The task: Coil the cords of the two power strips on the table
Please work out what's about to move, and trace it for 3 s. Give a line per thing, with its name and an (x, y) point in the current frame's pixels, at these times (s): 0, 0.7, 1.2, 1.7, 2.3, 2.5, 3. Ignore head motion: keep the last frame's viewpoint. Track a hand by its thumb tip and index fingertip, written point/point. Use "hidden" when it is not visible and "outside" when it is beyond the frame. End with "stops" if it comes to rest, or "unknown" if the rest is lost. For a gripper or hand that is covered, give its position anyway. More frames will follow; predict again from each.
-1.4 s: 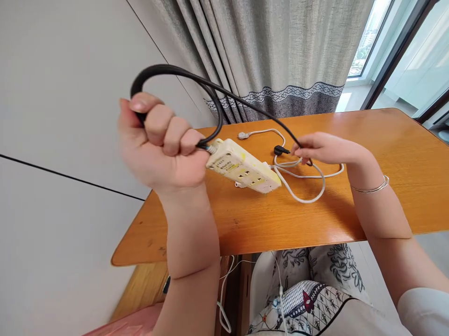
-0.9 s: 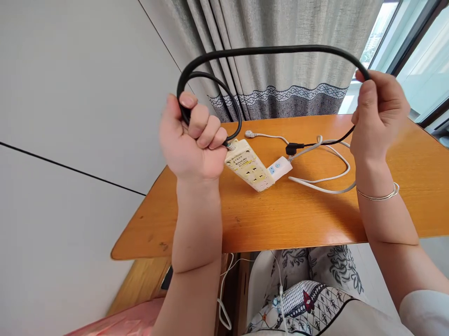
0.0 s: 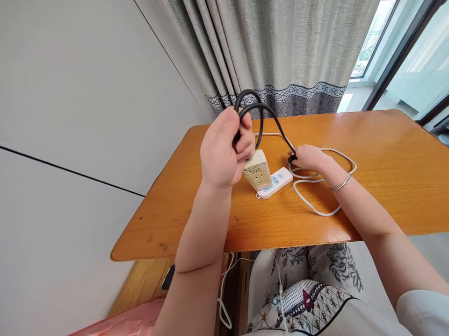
cream power strip with black cord: (257, 170) (252, 166) (226, 151) (248, 167) (255, 168) (266, 171) (282, 214)
left hand: (233, 92)/(244, 125) (182, 97)/(211, 111) (91, 101)/(122, 104) (144, 94)/(169, 111) (195, 88)/(217, 124) (226, 95)/(237, 139) (280, 137)/(271, 166)
right hand: (294, 161)/(291, 156) (314, 136)/(310, 136) (329, 106)/(328, 114) (319, 126)/(309, 119) (290, 192)/(273, 183) (298, 192)/(271, 188) (298, 128)/(282, 125)

